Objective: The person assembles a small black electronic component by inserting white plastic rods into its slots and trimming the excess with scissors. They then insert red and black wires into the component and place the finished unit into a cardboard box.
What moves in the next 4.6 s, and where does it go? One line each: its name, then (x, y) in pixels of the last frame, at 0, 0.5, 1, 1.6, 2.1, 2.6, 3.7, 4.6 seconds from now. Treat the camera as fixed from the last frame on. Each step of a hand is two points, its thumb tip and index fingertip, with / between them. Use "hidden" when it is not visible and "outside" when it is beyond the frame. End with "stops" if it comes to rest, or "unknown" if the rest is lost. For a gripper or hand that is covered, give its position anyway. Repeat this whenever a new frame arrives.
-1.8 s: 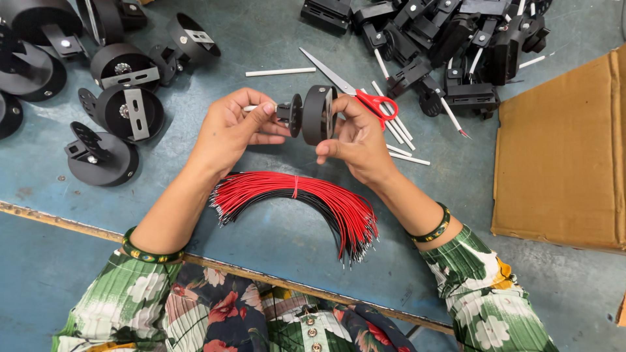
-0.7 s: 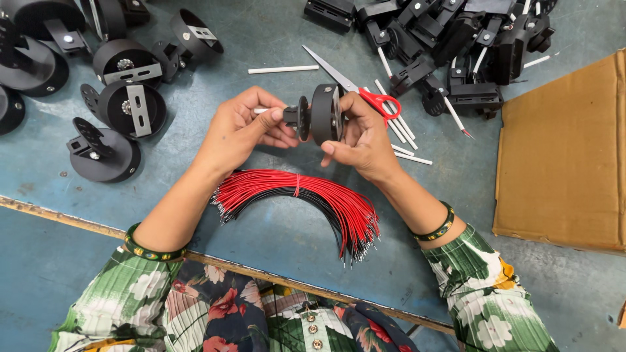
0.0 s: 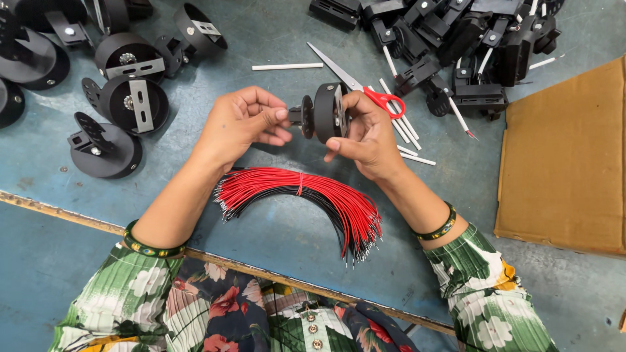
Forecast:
black round mount with metal bracket: (324, 113) (326, 119) (327, 109) (330, 107) (358, 107) (353, 113) (364, 135) (354, 152)
white plastic tube: (287, 115) (288, 122) (286, 107) (296, 95) hidden hidden (355, 143) (345, 158)
left hand: (281, 110)/(283, 111) (285, 115)/(286, 123) (273, 101)/(285, 113) (290, 108)/(274, 84) (350, 125)/(344, 124) (352, 138)/(341, 139) (362, 173)/(349, 147) (344, 165)/(338, 168)
right hand: (329, 142)/(337, 113) (331, 148)/(336, 114) (329, 141)/(336, 106) (326, 140)/(342, 102) (343, 131)/(367, 103) (339, 140)/(368, 109) (341, 143)/(378, 110) (333, 162)/(360, 133)

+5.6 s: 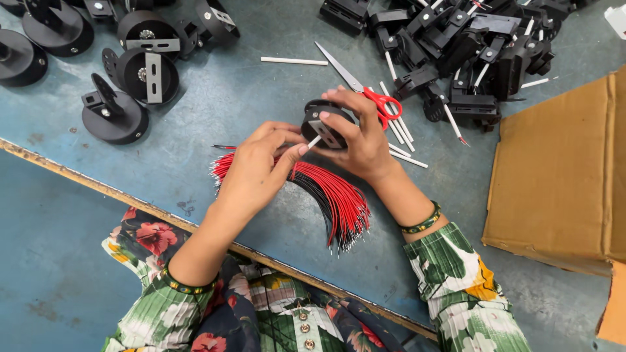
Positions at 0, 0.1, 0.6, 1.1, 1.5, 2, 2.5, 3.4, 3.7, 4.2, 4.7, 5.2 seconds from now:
black round mount with metal bracket: (326, 125) (325, 124) (316, 125) (314, 121) (308, 115) stops
white plastic tube: (314, 142) (311, 145) (308, 146) (308, 143) (283, 118) stops
red and black wire pair: hidden hidden hidden hidden hidden hidden hidden hidden (218, 154) (199, 147) outside hidden
left hand: (301, 148)/(302, 140) (299, 145)/(302, 139) (300, 148)/(300, 142) (298, 155)/(297, 147) (268, 137)/(267, 122) (246, 138)/(242, 118) (212, 172)/(207, 153) (188, 169)/(179, 161) (214, 169)/(205, 167) (168, 139)/(165, 146) outside (229, 201)/(220, 198)
right hand: (308, 142)/(328, 112) (306, 142)/(327, 113) (305, 137)/(322, 125) (301, 138)/(312, 108) (303, 143)/(317, 84) (399, 65)/(396, 62) (272, 188)/(270, 152) (271, 178)/(264, 150) (272, 180)/(264, 153) stops

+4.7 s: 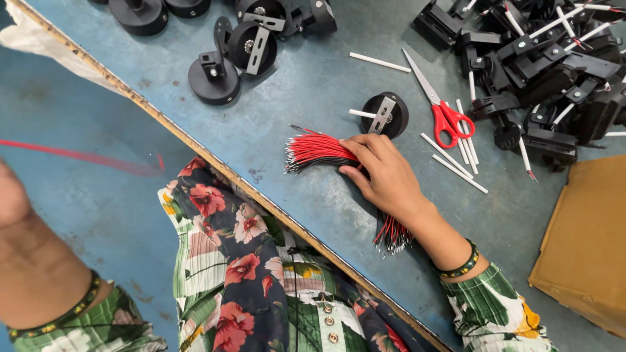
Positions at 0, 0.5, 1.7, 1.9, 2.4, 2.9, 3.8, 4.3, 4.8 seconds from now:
white plastic tube: (364, 114) (364, 114) (364, 114) (364, 114) hidden hidden hidden hidden (429, 126)
red and black wire pair: (59, 153) hidden hidden hidden (454, 114) (452, 116) (437, 111) (489, 102) (483, 126)
left hand: (54, 106)/(44, 103) (302, 179)/(294, 174) (167, 155)/(148, 151) (353, 181)/(353, 163) (493, 63)/(492, 50) (441, 103)/(450, 93) (429, 102)/(427, 94) (418, 135)/(416, 73) (401, 137)/(411, 85)
right hand: (343, 172)/(343, 141) (343, 173)/(345, 143) (355, 157)/(357, 134) (521, 169)/(519, 136) (567, 101)/(558, 84) (460, 116)/(460, 112) (438, 116)/(431, 106) (489, 105)/(491, 96) (488, 128)/(490, 120)

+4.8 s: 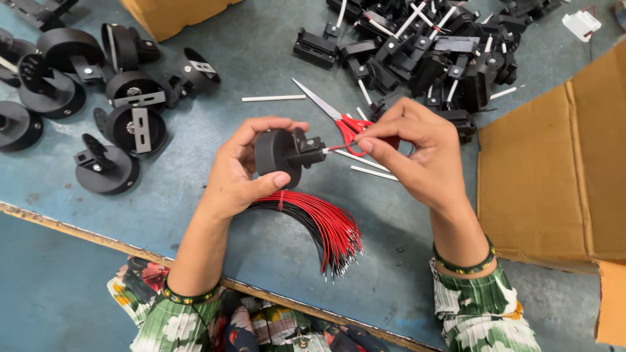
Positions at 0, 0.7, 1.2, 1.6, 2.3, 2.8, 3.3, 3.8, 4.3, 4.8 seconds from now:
black round mount with metal bracket: (284, 156) (284, 160) (285, 163) (285, 160) (296, 158) (305, 146) (302, 146) (305, 151) stops
white plastic tube: (325, 151) (322, 153) (323, 159) (322, 153) (331, 151) (309, 139) hidden hidden hidden hidden
red and black wire pair: (360, 144) (373, 141) (373, 143) (365, 142) (360, 151) (382, 164) (377, 153) (386, 160) (367, 131) (363, 131)
left hand: (288, 178)/(285, 124) (283, 182)/(287, 126) (285, 186)/(289, 129) (284, 183)/(288, 127) (303, 186)/(293, 126) (321, 177)/(280, 105) (316, 175)/(274, 107) (317, 177)/(281, 116) (316, 176)/(283, 120) (316, 178)/(287, 127)
right hand: (365, 144)/(363, 136) (372, 145)/(374, 137) (372, 148)/(371, 143) (365, 144)/(368, 134) (351, 155)/(352, 144) (354, 138)/(351, 121) (356, 131)/(352, 130) (354, 134)/(352, 138) (343, 135)/(343, 132) (344, 138)/(344, 137)

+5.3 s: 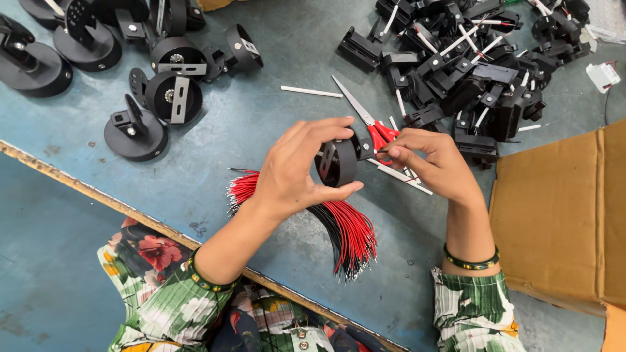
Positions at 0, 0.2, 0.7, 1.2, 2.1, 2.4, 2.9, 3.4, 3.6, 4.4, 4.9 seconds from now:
black round mount with metal bracket: (340, 159) (338, 156) (340, 160) (346, 182) (343, 183) (340, 185) (297, 121) (293, 118) (300, 121) (304, 125) (307, 122)
white plastic tube: (319, 154) (317, 151) (319, 155) (374, 164) (373, 166) (330, 209) (309, 146) (313, 117) (322, 128) (327, 133) (332, 136)
red and black wire pair: (385, 152) (382, 148) (384, 152) (379, 160) (381, 163) (404, 156) (394, 123) (388, 137) (391, 139) (384, 140) (384, 148)
left hand: (356, 184)/(344, 133) (354, 182)/(341, 128) (356, 186)/(344, 133) (363, 208)/(359, 151) (358, 200)/(362, 161) (354, 192)/(366, 159) (255, 93)/(306, 92) (261, 99)/(290, 76) (275, 106)/(292, 77) (279, 110)/(296, 80) (295, 118)/(297, 83)
right hand: (391, 150)/(385, 154) (389, 151)/(388, 150) (390, 149)/(390, 149) (381, 159)/(380, 155) (386, 162)/(387, 158) (414, 151)/(416, 148) (419, 134)/(416, 131) (411, 144)/(407, 138) (417, 146)/(415, 140) (407, 146)/(406, 140) (410, 147)/(418, 146)

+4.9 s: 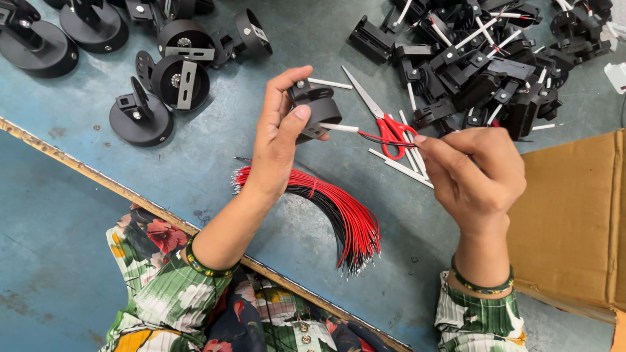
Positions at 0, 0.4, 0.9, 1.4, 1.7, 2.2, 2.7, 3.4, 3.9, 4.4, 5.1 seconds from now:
black round mount with metal bracket: (315, 111) (322, 120) (329, 112) (323, 123) (315, 126) (316, 130) (317, 133) (318, 132) (309, 125) (319, 106) (343, 71)
white plastic tube: (339, 127) (343, 138) (353, 139) (351, 156) (337, 159) (337, 162) (339, 164) (343, 165) (336, 154) (352, 137) (370, 104)
red and black wire pair: (393, 142) (396, 141) (378, 143) (365, 165) (350, 169) (348, 172) (347, 172) (351, 171) (364, 183) (369, 145) (375, 121)
left hand: (303, 107)/(306, 71) (311, 112)/(321, 83) (323, 120)/(308, 72) (318, 134)/(319, 79) (313, 121)/(320, 90) (319, 127)/(321, 94) (325, 132)/(322, 100) (330, 138)/(323, 101) (323, 127)/(311, 89) (339, 120)/(312, 68) (355, 79)/(336, 33)
right hand: (420, 142)/(429, 141) (424, 137)/(431, 137) (388, 148)/(394, 143) (368, 173)/(368, 170) (355, 177)/(357, 179) (352, 179)/(354, 180) (351, 179)/(351, 183) (350, 172)/(354, 178) (357, 167)/(342, 180) (375, 151)/(368, 145) (384, 127)/(361, 140)

